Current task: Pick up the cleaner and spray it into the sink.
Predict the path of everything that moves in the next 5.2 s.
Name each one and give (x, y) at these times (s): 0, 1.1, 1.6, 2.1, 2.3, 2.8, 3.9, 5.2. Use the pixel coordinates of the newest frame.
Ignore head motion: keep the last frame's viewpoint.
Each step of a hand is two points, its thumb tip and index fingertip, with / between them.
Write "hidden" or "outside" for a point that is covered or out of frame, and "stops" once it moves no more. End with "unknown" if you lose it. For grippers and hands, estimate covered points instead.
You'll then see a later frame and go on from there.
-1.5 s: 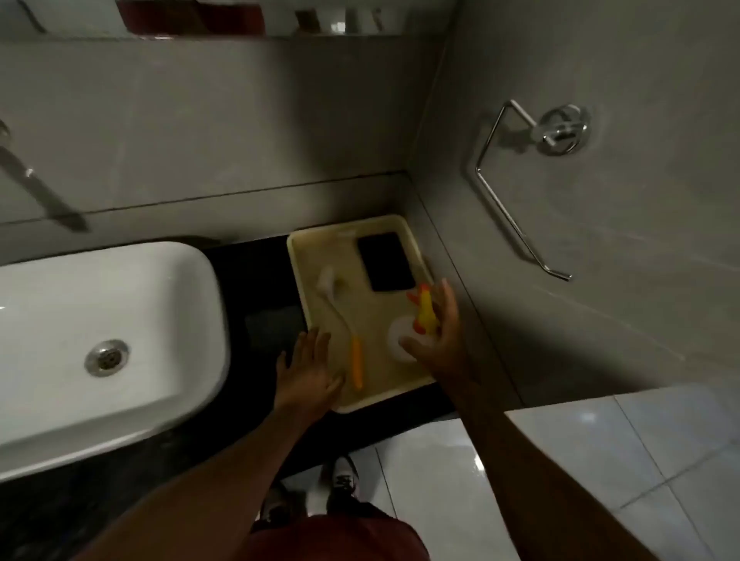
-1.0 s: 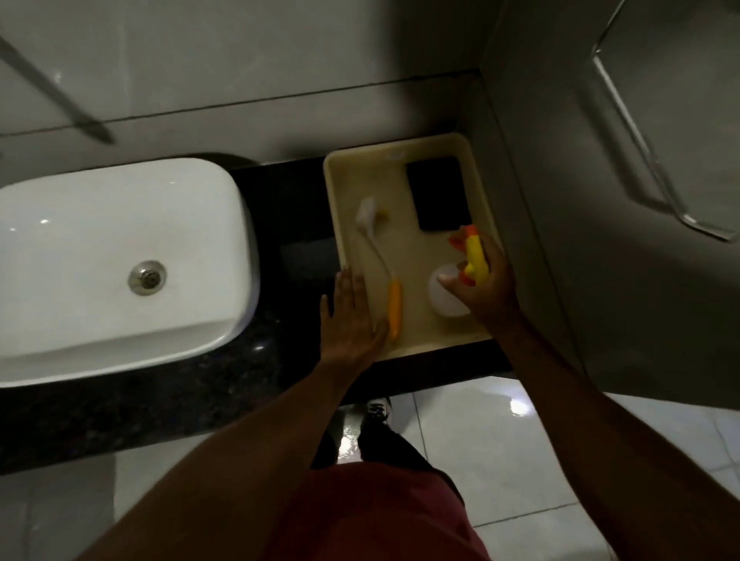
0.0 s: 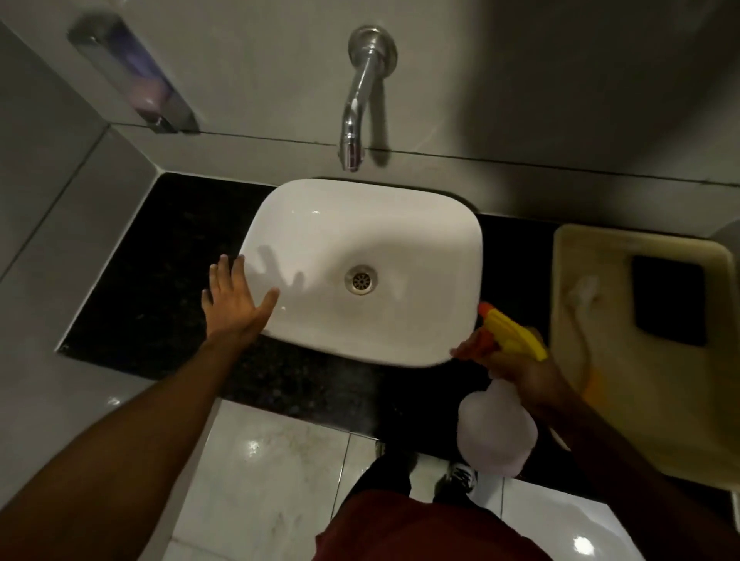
spray bottle with yellow and red trigger: (499, 399) (452, 367) (474, 336) (484, 303) (475, 299) (459, 307) (431, 327) (599, 375)
left hand: (276, 291)/(238, 261) (278, 275)/(239, 245) (277, 275)/(240, 245) (278, 275)/(239, 245) (278, 275)/(239, 245) (276, 273)/(239, 246) (275, 272)/(238, 247) (379, 276)/(350, 241)
right hand: (480, 365)/(469, 315) (398, 326)/(396, 332) (403, 294)/(416, 292) (422, 262)/(430, 250) (415, 263)/(405, 250) (399, 274)/(385, 247) (360, 303)/(362, 300) (622, 339)/(649, 304)

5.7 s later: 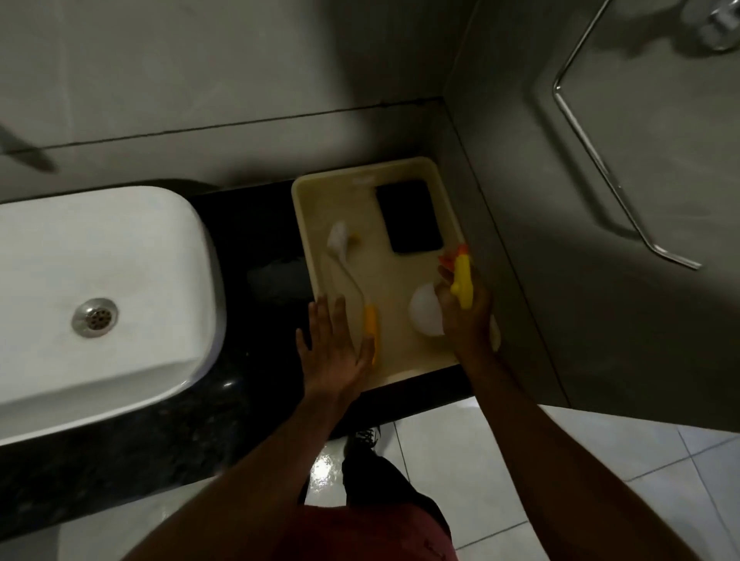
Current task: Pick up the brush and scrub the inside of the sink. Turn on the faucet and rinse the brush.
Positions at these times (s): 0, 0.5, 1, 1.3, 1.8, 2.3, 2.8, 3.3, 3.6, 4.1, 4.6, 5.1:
white brush with orange handle: (362, 294) (363, 295) (382, 279) (259, 278) (149, 367) (158, 286) (150, 304) (198, 284) (94, 355) (107, 311) (130, 327) (96, 315)
left hand: (368, 335)/(335, 299) (350, 332)/(329, 301) (182, 343)/(160, 305) outside outside outside outside outside outside outside outside outside
right hand: (434, 289)/(450, 268) (364, 336)/(372, 333) (367, 312)/(364, 320) (237, 301)/(254, 333) (124, 393)/(137, 412) (121, 313)/(160, 316) (110, 319)/(157, 313) (159, 306)/(203, 305) (64, 376)/(110, 363) (71, 333)/(118, 319) (86, 336)/(124, 353) (73, 315)/(71, 356)

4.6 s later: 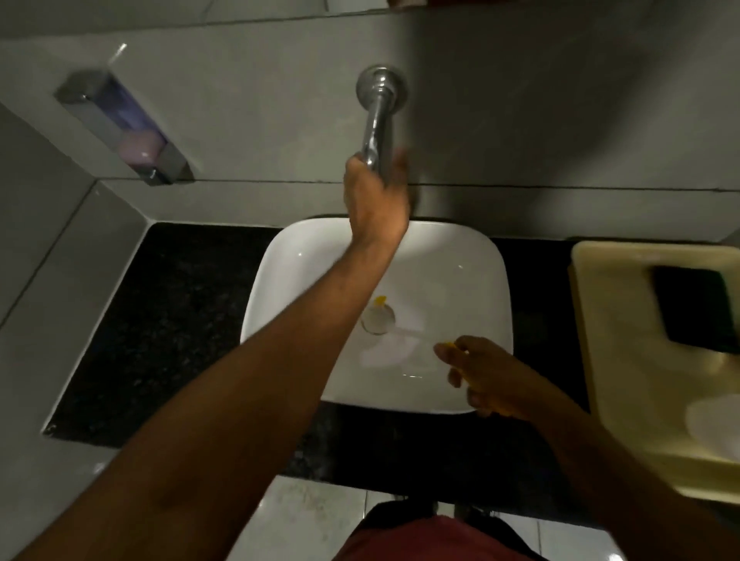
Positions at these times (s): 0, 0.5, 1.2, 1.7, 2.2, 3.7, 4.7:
white brush with orange handle: (425, 339) (401, 320) (414, 338) (408, 341) (416, 332) (429, 345) (647, 380)
left hand: (406, 145)/(378, 161) (390, 184)/(371, 177) (387, 190)/(357, 159) (385, 191)/(356, 167) (389, 191)/(358, 169) (392, 188)/(355, 186) (635, 421)/(601, 381)
right hand: (435, 342)/(444, 364) (420, 320)/(405, 351) (431, 346)/(415, 376) (421, 348)/(409, 376) (433, 336)/(426, 364) (444, 342)/(447, 382) (650, 392)/(643, 407)

